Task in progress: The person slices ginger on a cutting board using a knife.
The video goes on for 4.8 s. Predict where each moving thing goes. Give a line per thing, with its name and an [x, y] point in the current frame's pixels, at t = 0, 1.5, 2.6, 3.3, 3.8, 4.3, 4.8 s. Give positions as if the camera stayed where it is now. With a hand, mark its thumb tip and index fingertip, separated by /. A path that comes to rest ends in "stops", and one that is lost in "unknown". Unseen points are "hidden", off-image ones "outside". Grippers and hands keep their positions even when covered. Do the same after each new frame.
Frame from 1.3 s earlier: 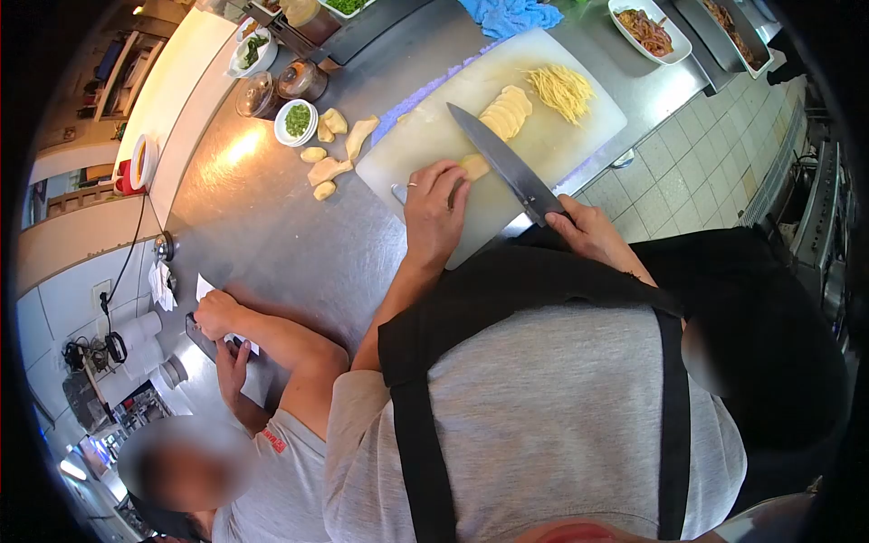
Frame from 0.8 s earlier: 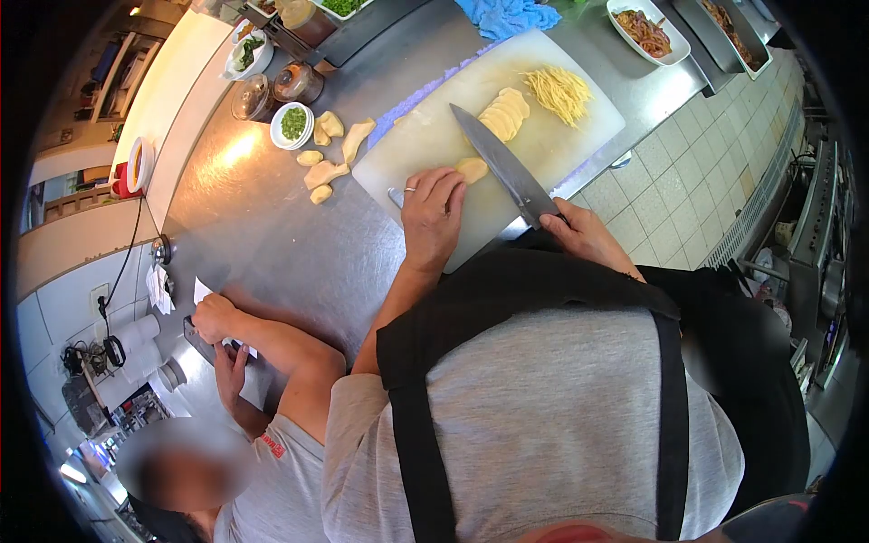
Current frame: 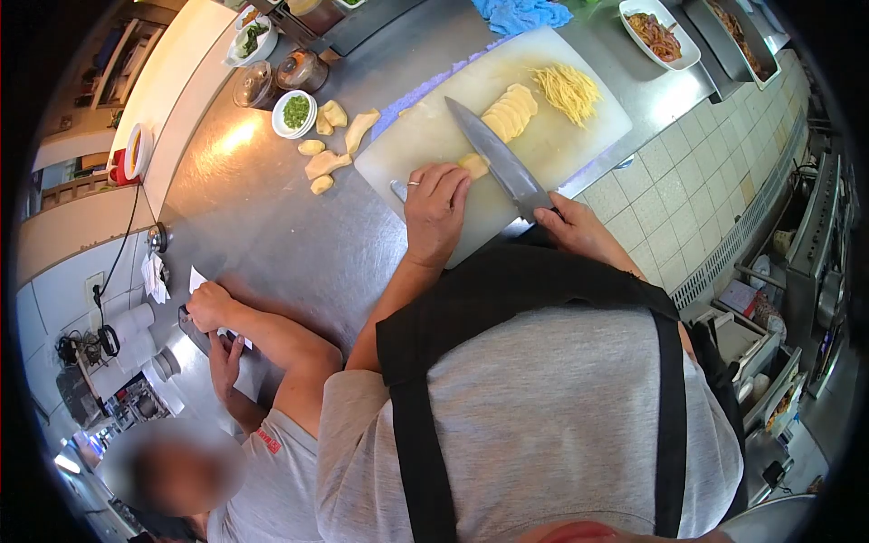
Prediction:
large black-handled chef's knife: [508, 166] [499, 169] [495, 180] [501, 203] [500, 202] [500, 201] [565, 152]
thin ginger slice: hidden [478, 162] [473, 165] [467, 165] [480, 141] stops
left hand: [466, 183]/[464, 175] [465, 185]/[465, 178] [466, 183]/[466, 176] [465, 172]/[459, 161] [475, 135]/[477, 130] [457, 124]/[453, 112] [471, 180]/[465, 149]
right hand: [536, 214]/[537, 213] [530, 215]/[534, 214] [527, 220]/[532, 222] [537, 240]/[539, 230] [535, 239]/[541, 228] [538, 238]/[543, 230] [584, 207]/[580, 207]

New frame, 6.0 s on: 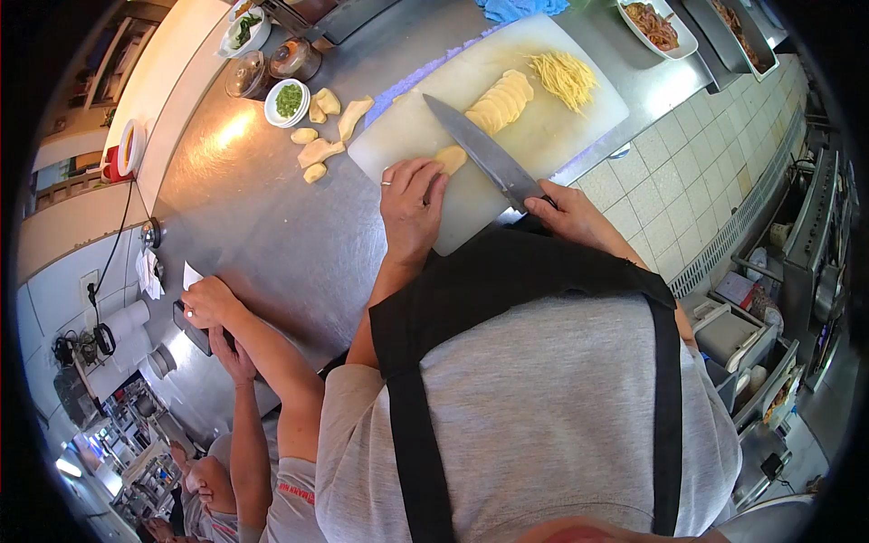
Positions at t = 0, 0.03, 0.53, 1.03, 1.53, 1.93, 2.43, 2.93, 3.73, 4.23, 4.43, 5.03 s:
large black-handled chef's knife: [493, 159] [493, 159] [486, 156] [482, 157] [484, 157] [483, 165] [475, 168] [475, 175] [489, 199] [488, 199] [489, 199] [502, 167]
thin ginger slice: hidden hidden hidden hidden hidden [452, 155] [446, 153] [445, 156] [436, 157] [470, 131] [473, 133] hidden
left hand: [443, 180]/[439, 168] [443, 180]/[439, 167] [444, 180]/[439, 169] [441, 179]/[437, 169] [439, 180]/[438, 171] [437, 180]/[437, 173] [440, 181]/[438, 172] [438, 179]/[437, 171] [435, 167]/[431, 157] [466, 128]/[467, 121] [472, 120]/[473, 114] [448, 176]/[439, 162]
right hand: [527, 202]/[535, 204] [527, 202]/[535, 204] [520, 198]/[530, 203] [514, 196]/[525, 204] [520, 200]/[533, 205] [517, 205]/[527, 206] [514, 208]/[527, 210] [514, 212]/[523, 215] [530, 231]/[532, 221] [528, 231]/[535, 223] [528, 231]/[535, 222] [537, 213]/[541, 209]

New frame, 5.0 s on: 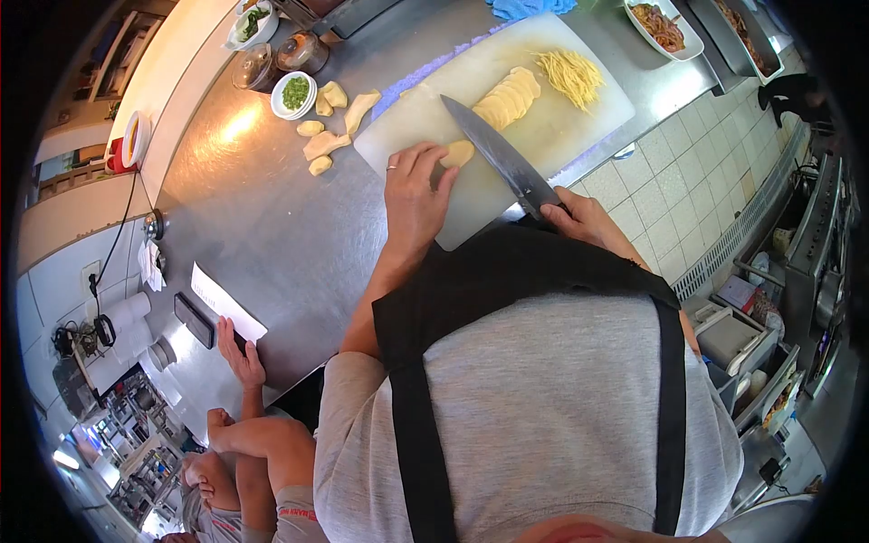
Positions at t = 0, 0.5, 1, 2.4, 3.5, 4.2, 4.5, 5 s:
large black-handled chef's knife: [508, 163] [506, 164] [505, 163] [491, 163] [481, 170] [493, 192] stops
thin ginger slice: hidden hidden hidden [458, 152] [451, 151] [446, 159] [451, 162] [475, 132]
left hand: [454, 171]/[446, 156] [454, 172]/[446, 158] [454, 172]/[446, 158] [450, 173]/[445, 162] [447, 175]/[446, 168] [445, 174]/[443, 169] [445, 165]/[441, 153] [470, 128]/[475, 124]
right hand: [542, 209]/[547, 205] [541, 209]/[544, 205] [541, 208]/[547, 209] [527, 206]/[537, 207] [520, 210]/[528, 211] [534, 223]/[535, 220] stops

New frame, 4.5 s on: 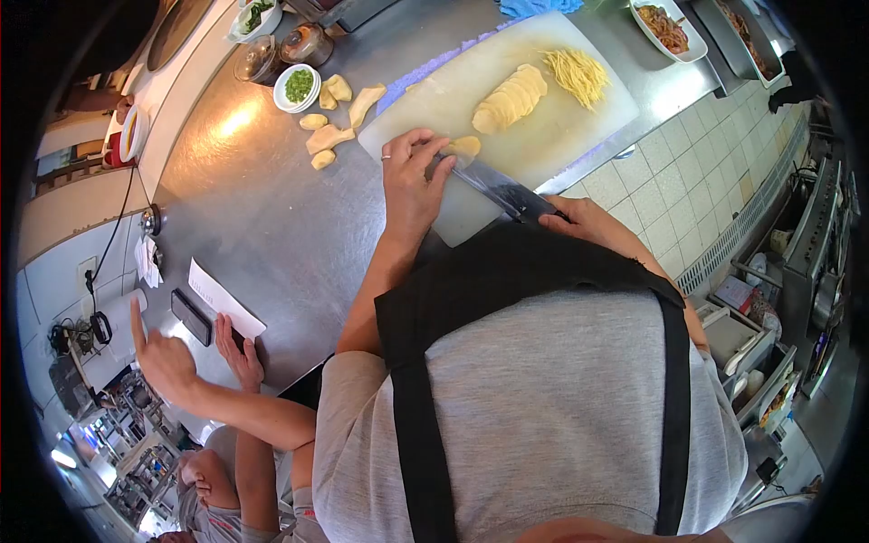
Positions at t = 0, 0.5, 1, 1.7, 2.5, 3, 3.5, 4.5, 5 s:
large black-handled chef's knife: [501, 190] [498, 188] [500, 190] [503, 191] [543, 167] [519, 165] [518, 165] [507, 160] [495, 157]
thin ginger slice: [458, 157] [482, 128] [485, 127] [486, 124] hidden hidden hidden hidden hidden
left hand: [451, 161]/[448, 148] [478, 124]/[482, 120] [485, 122]/[479, 100] [493, 139]/[475, 106] [458, 163]/[454, 148] [461, 174]/[460, 160] stops
right hand: [541, 219]/[539, 214] [539, 220]/[543, 217] [539, 219]/[543, 216] [540, 221]/[545, 216] [580, 214]/[583, 214] [555, 207]/[560, 208] [555, 206]/[556, 206] [540, 200]/[543, 202] [532, 198]/[537, 200]

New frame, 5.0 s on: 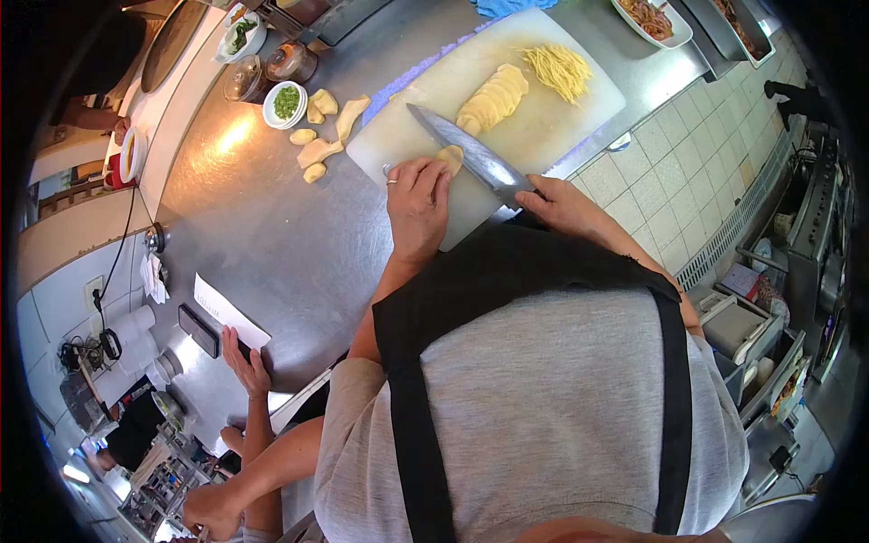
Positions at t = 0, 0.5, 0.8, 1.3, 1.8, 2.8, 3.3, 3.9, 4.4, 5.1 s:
large black-handled chef's knife: [481, 159] [483, 158] [478, 161] [482, 173] [480, 177] [508, 191] [509, 201] [596, 113] [602, 59] [596, 49]
thin ginger slice: hidden [454, 152] [450, 155] [450, 156] [449, 157] [427, 156] [468, 129] [465, 131] hidden hidden
left hand: [447, 178]/[444, 168] [444, 183]/[443, 173] [445, 183]/[445, 174] [444, 182]/[444, 173] [445, 181]/[443, 172] [431, 158]/[428, 153] [464, 127]/[464, 125] [443, 151]/[438, 141] [473, 125]/[469, 120] [228, 148]/[221, 151]
right hand: [520, 197]/[526, 200] [522, 195]/[532, 199] [520, 197]/[530, 199] [522, 205]/[526, 203] [524, 209]/[528, 206] [556, 228]/[562, 222] [558, 233]/[567, 224] [638, 171]/[635, 154] [630, 104]/[630, 76] [630, 112]/[629, 87]

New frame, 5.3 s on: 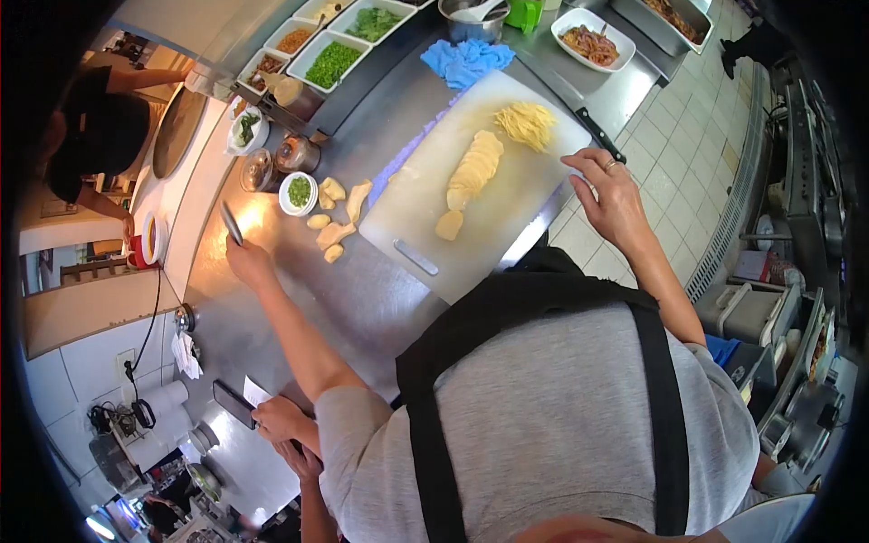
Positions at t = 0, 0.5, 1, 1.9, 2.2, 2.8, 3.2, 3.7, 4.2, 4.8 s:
small steel knife: [236, 233] [506, 239] [530, 211] [513, 217] [512, 207] [553, 165] [552, 142] [539, 213] [553, 215] [554, 213]
peeled ginger chunk: [449, 225] [449, 225] [449, 225] [449, 225] [449, 225] [452, 224] [455, 223] [457, 222] [506, 205] [505, 205]
row of overlapping ginger slices: [474, 170] [474, 170] [474, 170] [474, 170] [476, 155] [481, 145] [480, 143] [474, 159] stops
left hand: [243, 233]/[233, 233] [473, 238]/[478, 225] [453, 202]/[448, 198] [467, 205]/[461, 185] [460, 194]/[456, 176] [505, 161]/[477, 125] [502, 149]/[476, 119] [459, 238]/[454, 220] [504, 220]/[504, 207] [503, 220]/[503, 209]
right hand: [576, 181]/[569, 162] [534, 254]/[532, 229] [556, 242]/[555, 238] [532, 235]/[535, 227] [527, 224]/[531, 213] [565, 182]/[567, 167] [564, 158]/[564, 144] [553, 235]/[553, 243] [558, 239]/[562, 242] [558, 236]/[560, 241]

